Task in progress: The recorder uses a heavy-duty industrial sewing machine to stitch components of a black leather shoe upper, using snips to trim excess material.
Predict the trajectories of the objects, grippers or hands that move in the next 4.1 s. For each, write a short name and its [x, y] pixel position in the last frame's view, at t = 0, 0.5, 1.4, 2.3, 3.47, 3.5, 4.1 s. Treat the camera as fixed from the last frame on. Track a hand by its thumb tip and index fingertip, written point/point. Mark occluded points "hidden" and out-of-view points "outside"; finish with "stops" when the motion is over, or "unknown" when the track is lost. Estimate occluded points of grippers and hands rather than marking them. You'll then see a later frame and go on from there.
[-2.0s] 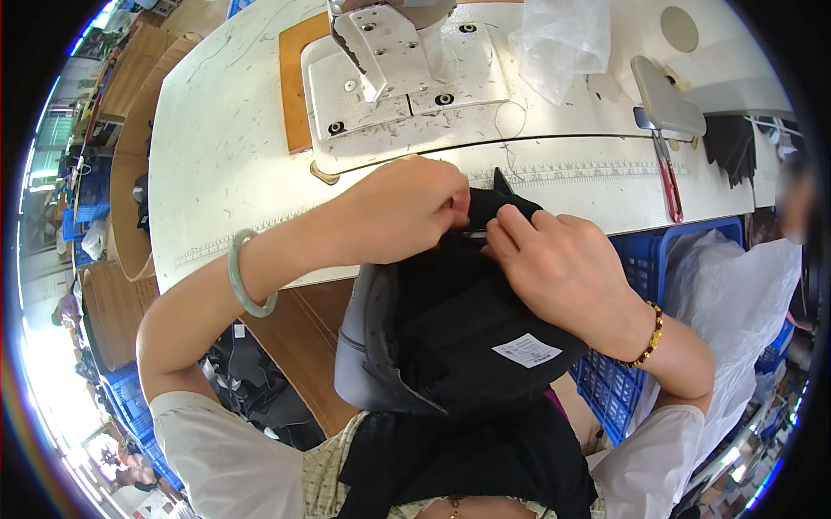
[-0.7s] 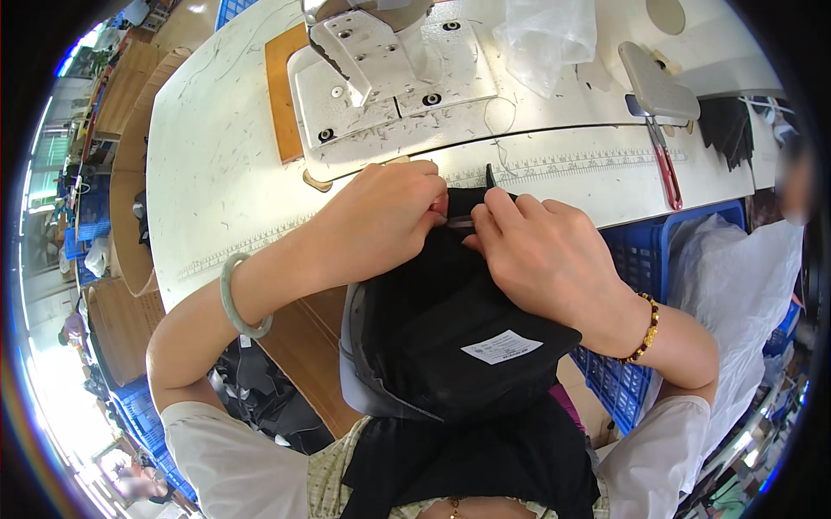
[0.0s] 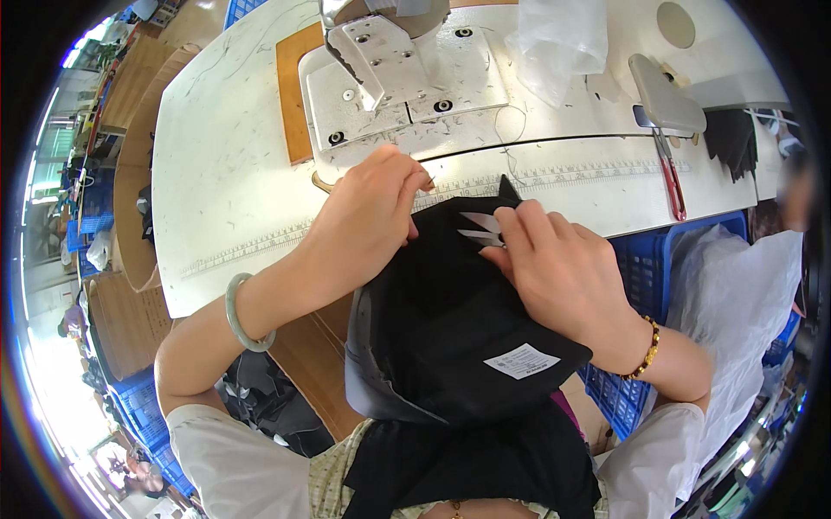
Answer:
black leather shoe upper: [452, 318] [450, 316] [455, 308] [331, 305] [328, 37] [327, 38] [323, 24]
blue-handled thread snips: [491, 231] [503, 225] [582, 182] [673, 201] stops
left hand: [423, 185]/[422, 191] [443, 213]/[441, 197] [455, 240]/[449, 206] [287, 223]/[275, 187] [306, 21]/[297, 11] [305, 24]/[296, 14] [300, 13]/outside
right hand: [499, 251]/[518, 231] [505, 247]/[527, 224] [566, 202]/[587, 167] [344, 190]/[339, 172] outside outside outside

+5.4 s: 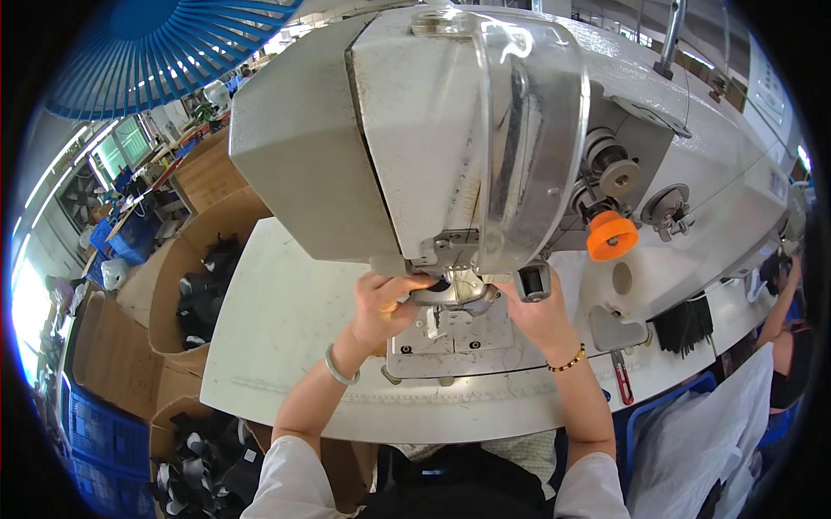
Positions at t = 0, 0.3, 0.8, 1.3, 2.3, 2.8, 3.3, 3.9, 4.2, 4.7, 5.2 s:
black leather shoe upper: [448, 291] [449, 301] [452, 311] [454, 308] [455, 308] [451, 304] [452, 300] [450, 299] [449, 293] [451, 293] [445, 286]
left hand: [408, 301]/[426, 284] [415, 303]/[432, 293] [411, 310]/[431, 300] [425, 309]/[434, 299] [420, 313]/[434, 303] [414, 307]/[431, 295] [409, 309]/[434, 294] [411, 303]/[434, 297] [411, 300]/[429, 290] [405, 303]/[431, 292] [403, 297]/[425, 284]
right hand: [502, 288]/[500, 280] [491, 296]/[490, 284] [505, 312]/[501, 299] [502, 303]/[488, 295] [510, 302]/[493, 296] [506, 296]/[483, 293] [504, 296]/[483, 289] [475, 321]/[488, 314] [480, 317]/[478, 301] [482, 310]/[483, 297] [484, 302]/[482, 286]

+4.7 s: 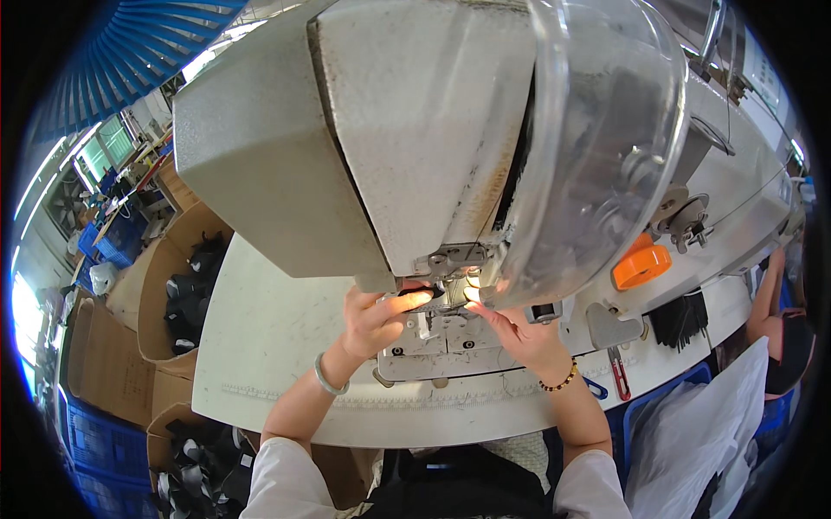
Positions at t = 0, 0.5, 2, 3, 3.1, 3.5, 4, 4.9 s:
black leather shoe upper: [445, 295] [439, 288] [433, 284] [434, 278] [430, 276] [367, 285] [384, 424] [440, 440]
blue-handled thread snips: [592, 387] [592, 387] [592, 387] [592, 387] [592, 387] [592, 387] [572, 368] [493, 388]
left hand: [397, 306]/[425, 295] [394, 298]/[417, 285] [403, 283]/[416, 276] [407, 284]/[410, 274] [409, 285]/[408, 273] [318, 276]/[317, 263] [332, 352]/[329, 350] [430, 351]/[398, 368]
right hand: [479, 312]/[480, 299] [480, 303]/[479, 288] [476, 300]/[474, 278] [476, 300]/[474, 286] [478, 299]/[477, 286] [513, 336]/[514, 315] [580, 371]/[585, 360] [489, 372]/[485, 343]

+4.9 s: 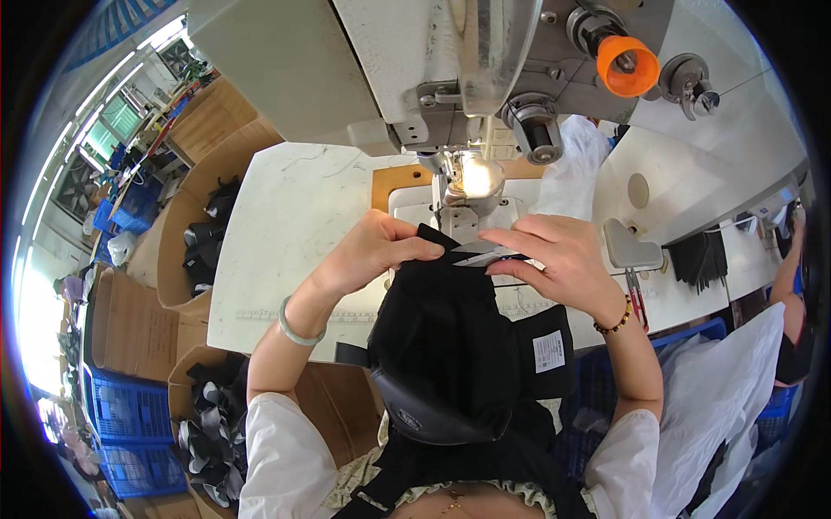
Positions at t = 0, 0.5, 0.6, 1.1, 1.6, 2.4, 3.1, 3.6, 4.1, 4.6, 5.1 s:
black leather shoe upper: [448, 348] [442, 345] [441, 346] [435, 342] [302, 295] hidden hidden hidden hidden hidden hidden
blue-handled thread snips: [496, 254] [502, 250] [495, 250] [497, 227] [566, 281] [567, 271] [587, 272] stops
black leather shoe upper: hidden hidden hidden hidden hidden [265, 426] [259, 414] [183, 343] [307, 271] [366, 313] [369, 296]
left hand: [439, 249]/[406, 267] [419, 244]/[423, 253] [420, 241]/[427, 251] [412, 238]/[422, 249] [222, 290]/[231, 282] [248, 437]/[239, 431] [250, 416]/[247, 425] [161, 356]/[161, 348] [244, 254]/[226, 225] [336, 330]/[332, 279] [354, 297]/[338, 266]
right hand: [500, 274]/[496, 239] [500, 269]/[497, 233] [494, 269]/[489, 234] [490, 248]/[490, 215] [558, 295]/[559, 270] [556, 274]/[563, 255] [571, 272]/[569, 259] [408, 327]/[387, 296] [364, 288]/[371, 253] [442, 334]/[427, 298] [419, 339]/[412, 290]

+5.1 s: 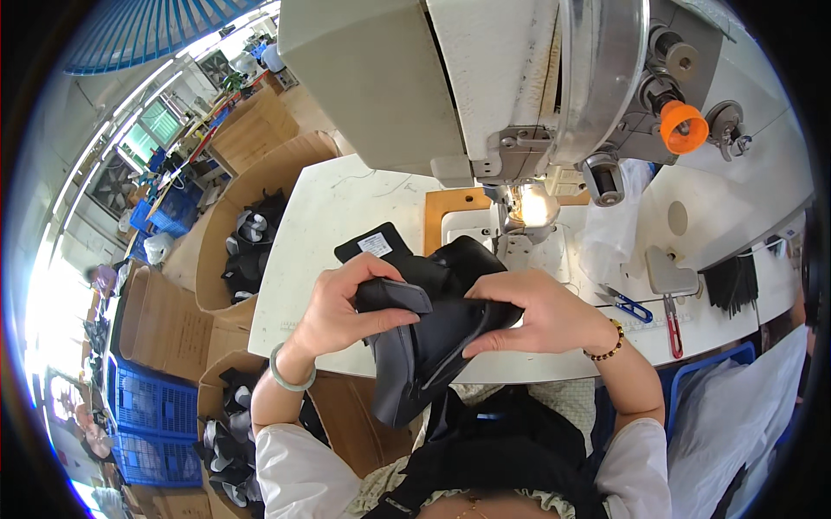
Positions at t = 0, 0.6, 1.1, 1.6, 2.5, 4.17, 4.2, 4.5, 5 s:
black leather shoe upper: [428, 318] [411, 310] [367, 240] [379, 196] [478, 216] [506, 218] [505, 218] [507, 218] [509, 231]
left hand: [411, 318]/[397, 287] [404, 276]/[387, 255] [375, 188]/[354, 159] [389, 234]/[374, 195] [455, 183]/[462, 175] [457, 216]/[477, 196] [459, 215]/[478, 197] [472, 217]/[483, 207] [468, 235]/[485, 218]
right hand: [474, 360]/[469, 314] [449, 318]/[456, 289] [391, 234]/[409, 238] [410, 249]/[408, 221] [545, 179]/[547, 169] [553, 214]/[548, 200] [553, 214]/[549, 200] [565, 224]/[555, 216] [578, 245]/[541, 232]

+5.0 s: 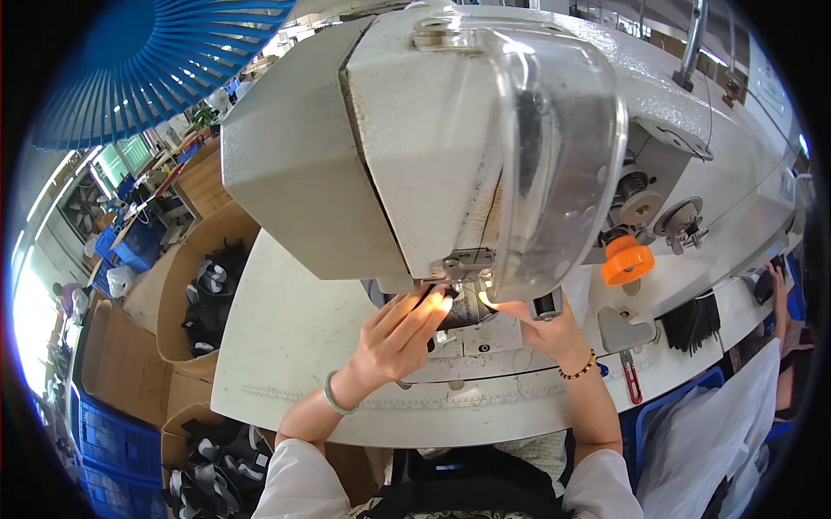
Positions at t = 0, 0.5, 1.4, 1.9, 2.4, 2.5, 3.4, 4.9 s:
left hand: [421, 314]/[438, 300] [418, 323]/[440, 306] [422, 327]/[439, 311] [421, 325]/[440, 310] [419, 324]/[437, 309] [420, 322]/[438, 306] [417, 318]/[437, 304] [409, 291]/[430, 285]
right hand: [531, 314]/[493, 306] [531, 317]/[491, 310] [533, 318]/[495, 304] [522, 315]/[500, 303] [531, 319]/[489, 307] [531, 319]/[489, 308] [529, 315]/[492, 302] [516, 284]/[505, 273]

